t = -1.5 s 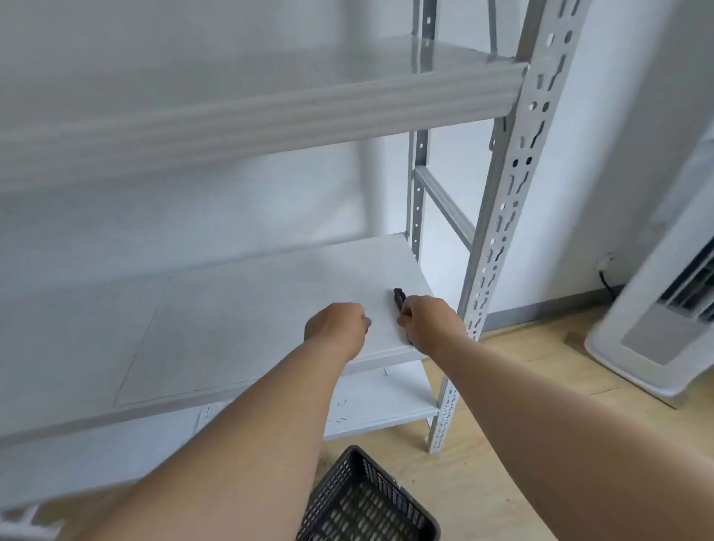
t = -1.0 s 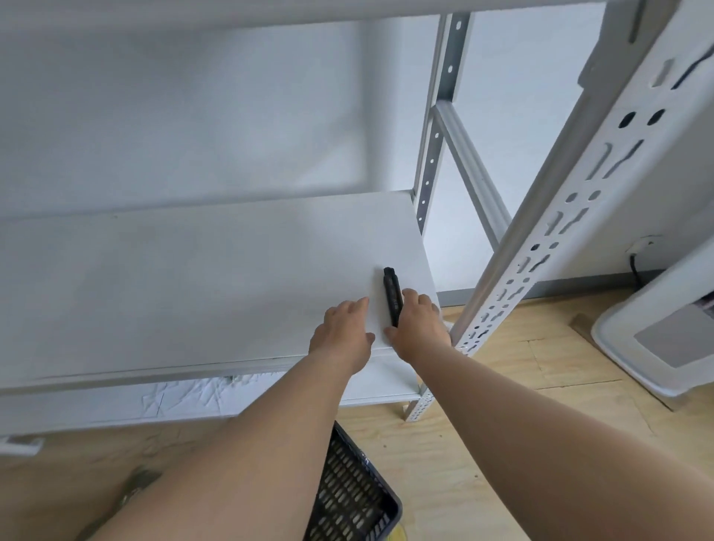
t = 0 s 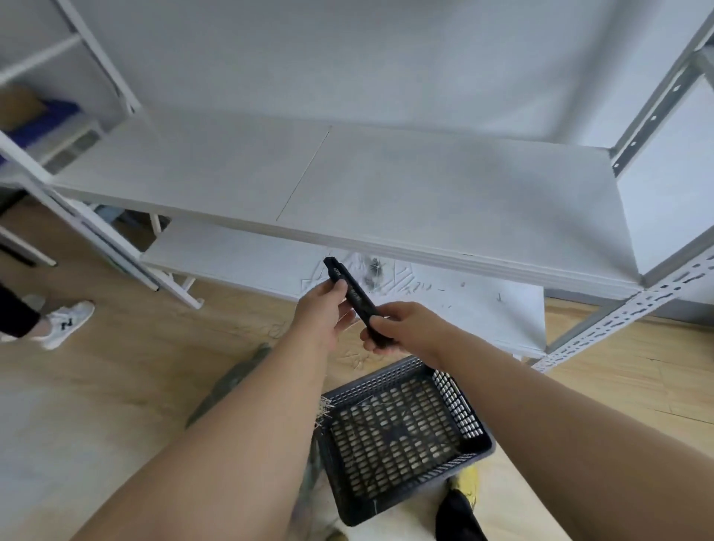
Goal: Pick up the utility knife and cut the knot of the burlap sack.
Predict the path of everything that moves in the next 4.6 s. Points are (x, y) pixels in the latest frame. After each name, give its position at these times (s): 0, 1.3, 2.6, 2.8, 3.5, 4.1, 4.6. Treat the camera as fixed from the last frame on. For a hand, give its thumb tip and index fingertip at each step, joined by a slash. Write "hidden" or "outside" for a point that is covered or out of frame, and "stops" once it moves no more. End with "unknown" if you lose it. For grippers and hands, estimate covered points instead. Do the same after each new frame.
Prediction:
black utility knife: (357, 299) (264, 488) (357, 416) (354, 418) (249, 414) (246, 419) (241, 423)
green woven burlap sack: (245, 396) (245, 396) (245, 396) (245, 396) (272, 436) stops
left hand: (345, 284)/(348, 278) (256, 472)/(263, 470) (318, 439)/(316, 431) (314, 434)/(310, 434) (238, 438)/(230, 425) (230, 439)/(222, 420) (217, 444)/(221, 437)
right hand: (371, 320)/(363, 320) (262, 492)/(261, 509) (350, 425)/(358, 419) (344, 420)/(351, 417) (235, 423)/(240, 409) (234, 427)/(236, 421) (230, 430)/(237, 432)

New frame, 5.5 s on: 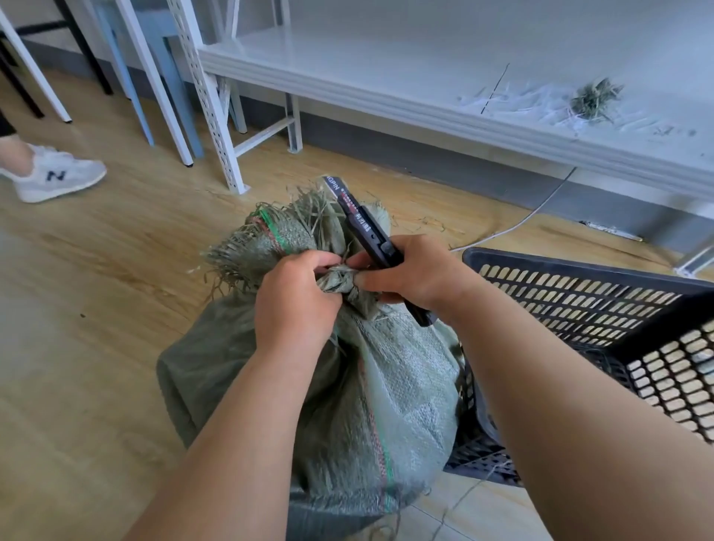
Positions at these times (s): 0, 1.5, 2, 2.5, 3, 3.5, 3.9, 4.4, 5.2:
black utility knife: (382, 251) (388, 246) (398, 244) (404, 291) (399, 315) (399, 325) (400, 326) (397, 320) (404, 318)
left hand: (332, 289)/(338, 251) (355, 267)/(353, 244) (351, 284)/(354, 259) (344, 272)/(341, 250) (341, 275)/(339, 252) (337, 272)/(334, 251) stops
right hand: (355, 279)/(353, 266) (359, 266)/(364, 267) (364, 257)/(367, 255) (386, 279)/(390, 273) (381, 292)/(378, 286) (375, 298)/(373, 313) (374, 298)/(371, 311) (362, 296)/(384, 293) (373, 283)/(373, 310)

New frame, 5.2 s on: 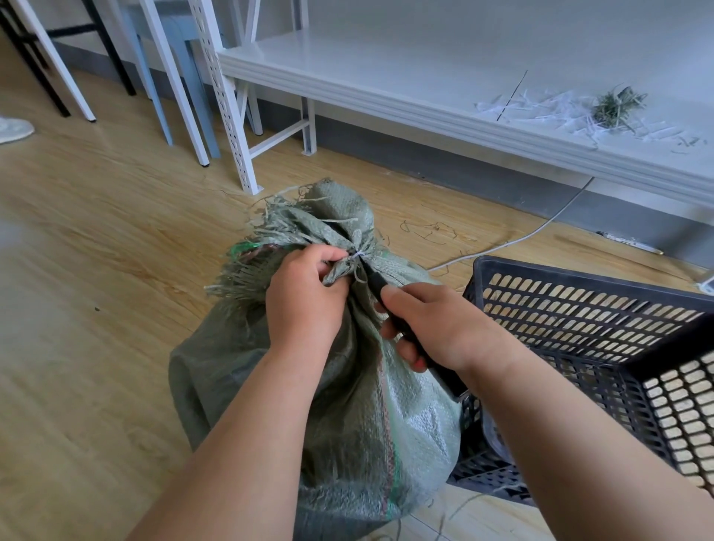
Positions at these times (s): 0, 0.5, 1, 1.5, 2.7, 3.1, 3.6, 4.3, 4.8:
black utility knife: (411, 327) (417, 321) (416, 324) (410, 316) (398, 262) (421, 282) (405, 255) (469, 233) outside
green woven burlap sack: (332, 363) (339, 368) (337, 366) (337, 365) (340, 372) (338, 365) (344, 360) (375, 350) (611, 183)
white zip tie: (356, 255) (356, 255) (356, 255) (356, 255) hidden hidden hidden (400, 209) (684, 114)
left hand: (341, 274)/(347, 252) (351, 279)/(357, 257) (342, 272)/(347, 248) (348, 277)/(351, 253) (385, 305)/(392, 295) (356, 277)/(356, 253) (363, 274)/(368, 239) (411, 245)/(407, 220) (639, 120)/(638, 111)
right hand: (380, 290)/(379, 317) (386, 284)/(387, 315) (388, 284)/(379, 313) (378, 282)/(380, 314) (376, 228)/(364, 264) (380, 254)/(395, 285) (370, 244)/(388, 259) (438, 219)/(437, 232) (689, 115)/(686, 125)

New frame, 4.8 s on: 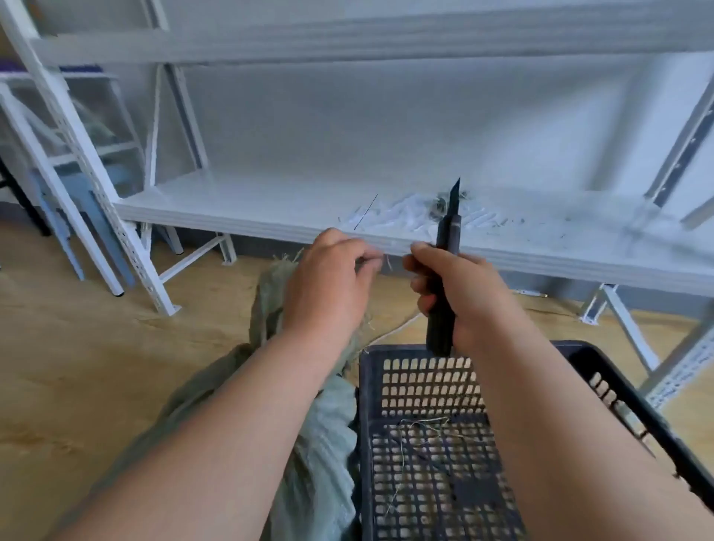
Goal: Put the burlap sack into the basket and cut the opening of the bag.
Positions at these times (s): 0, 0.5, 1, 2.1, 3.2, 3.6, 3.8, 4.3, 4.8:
black utility knife: (445, 273) (549, 226) (490, 268) (407, 353) (420, 414) (440, 411) (424, 416) (203, 426) (201, 412)
green woven burlap sack: (301, 429) (301, 429) (301, 429) (301, 429) (296, 504) (309, 505) (283, 514) (246, 534) (232, 536)
left hand: (380, 256)/(381, 248) (477, 234)/(470, 216) (477, 263)/(464, 258) (301, 366)/(228, 321) (358, 442)/(330, 400) (331, 437)/(325, 399) (239, 431)/(233, 403) (124, 501)/(104, 534) (135, 490)/(158, 463)
right hand: (409, 249)/(409, 256) (524, 216)/(520, 214) (492, 247)/(483, 254) (368, 345)/(380, 353) (400, 418)/(410, 418) (428, 430)/(435, 418) (415, 431)/(420, 421) (188, 448)/(196, 426) (174, 427)/(195, 390)

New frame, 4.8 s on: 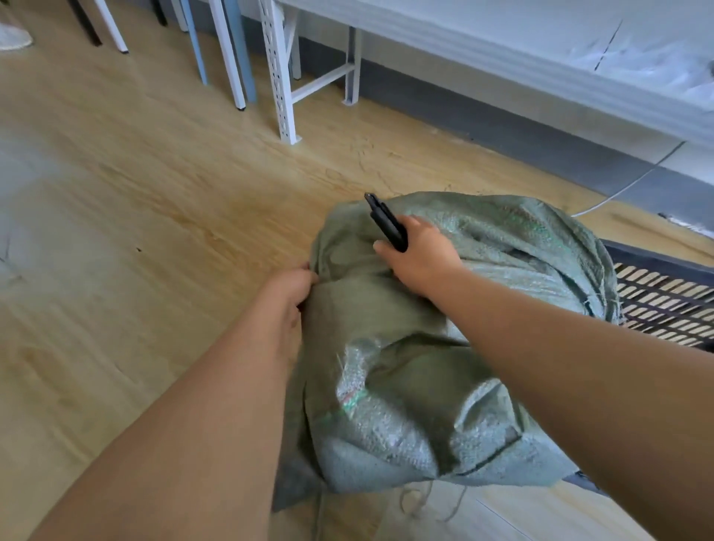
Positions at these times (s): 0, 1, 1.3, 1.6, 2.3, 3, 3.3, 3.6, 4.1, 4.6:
black utility knife: (396, 234) outside outside outside outside outside hidden hidden hidden hidden
green woven burlap sack: (435, 351) (640, 120) outside outside outside outside outside hidden hidden hidden
left hand: (319, 285)/(334, 269) outside outside/(653, 50) outside outside/(681, 93) outside/(679, 96) outside outside unknown
right hand: (374, 239)/(387, 211) outside outside outside outside outside unknown

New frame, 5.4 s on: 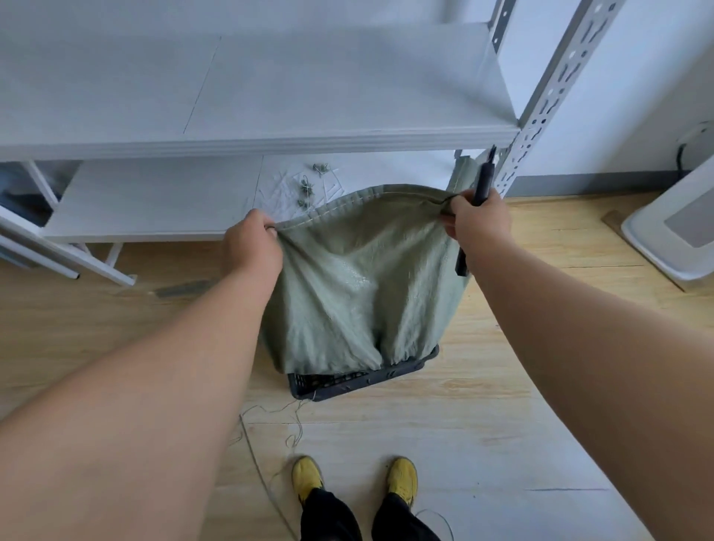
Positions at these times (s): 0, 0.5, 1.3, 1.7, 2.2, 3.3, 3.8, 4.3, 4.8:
black utility knife: (477, 210) (446, 185) (421, 201) (476, 172) (473, 157) (416, 198) (363, 206) (366, 211) (394, 191)
green woven burlap sack: (363, 279) (352, 288) (359, 289) (358, 259) (389, 251) (360, 279) (337, 275) (338, 282) (336, 271)
left hand: (261, 225)/(268, 225) (264, 235)/(270, 240) (381, 223)/(381, 221) (357, 188)/(353, 185) (357, 184)/(362, 185) (327, 227)/(328, 227) (318, 214)/(323, 209) (310, 277)/(319, 246) (306, 229)/(291, 230)
right hand: (459, 197)/(459, 194) (439, 192)/(439, 195) (397, 217)/(403, 208) (475, 189)/(472, 181) (461, 170)/(465, 169) (390, 193)/(399, 190) (324, 225)/(337, 207) (342, 222)/(341, 207) (370, 194)/(374, 180)

